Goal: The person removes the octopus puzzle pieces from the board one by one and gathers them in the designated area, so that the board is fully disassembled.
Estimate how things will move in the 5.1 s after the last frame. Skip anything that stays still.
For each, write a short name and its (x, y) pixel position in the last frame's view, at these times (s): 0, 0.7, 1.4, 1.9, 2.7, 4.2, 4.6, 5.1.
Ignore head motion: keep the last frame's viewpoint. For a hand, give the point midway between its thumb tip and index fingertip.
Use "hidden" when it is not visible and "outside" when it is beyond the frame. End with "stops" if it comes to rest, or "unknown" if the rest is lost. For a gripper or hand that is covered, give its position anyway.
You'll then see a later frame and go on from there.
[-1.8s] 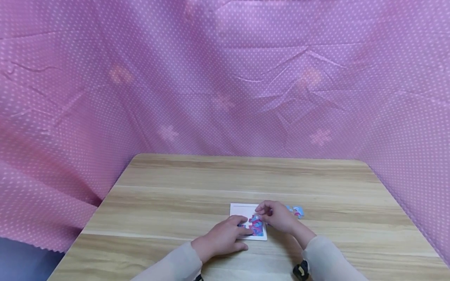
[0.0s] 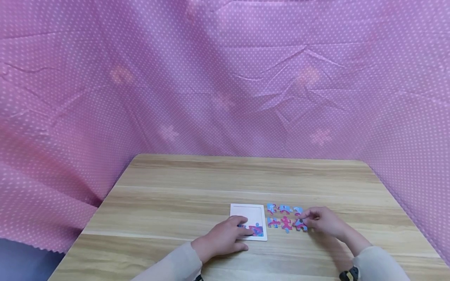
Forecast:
blue and purple corner puzzle piece: hidden hidden (238, 230) (238, 230) (238, 229) (246, 224) (261, 225) (273, 231)
right hand: (298, 221) (298, 220) (268, 216) (246, 219) (236, 224) (246, 217) (261, 219) (271, 225)

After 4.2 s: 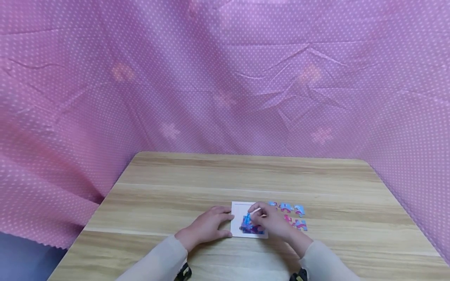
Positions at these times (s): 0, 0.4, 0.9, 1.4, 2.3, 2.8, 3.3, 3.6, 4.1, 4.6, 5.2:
blue and purple corner puzzle piece: (247, 222) (262, 223) (273, 229) (276, 230) hidden hidden hidden hidden (275, 234) stops
blue and purple edge puzzle piece: (248, 230) (248, 230) (248, 230) (248, 230) (248, 230) (246, 224) (247, 223) (247, 225) (266, 223) (286, 231) (289, 235)
right hand: (247, 215) (261, 217) (271, 224) (273, 223) (246, 218) (245, 219) (246, 221) (246, 222) (264, 218) (282, 226) (287, 231)

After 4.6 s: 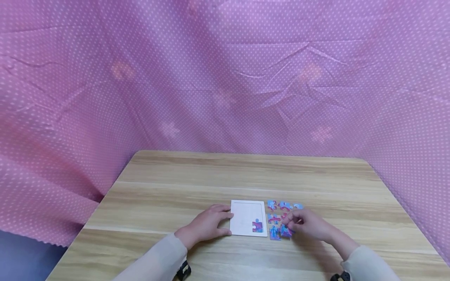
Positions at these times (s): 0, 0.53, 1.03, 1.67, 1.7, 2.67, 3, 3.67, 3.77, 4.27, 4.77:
pink and blue corner puzzle piece: (257, 226) (257, 226) (257, 226) (257, 226) (257, 226) (258, 224) (258, 223) (260, 223) (264, 222) (285, 226) (302, 234)
right hand: (282, 225) (287, 231) (286, 225) (262, 219) (261, 219) (254, 219) (253, 217) (258, 217) (262, 216) (282, 219) (297, 228)

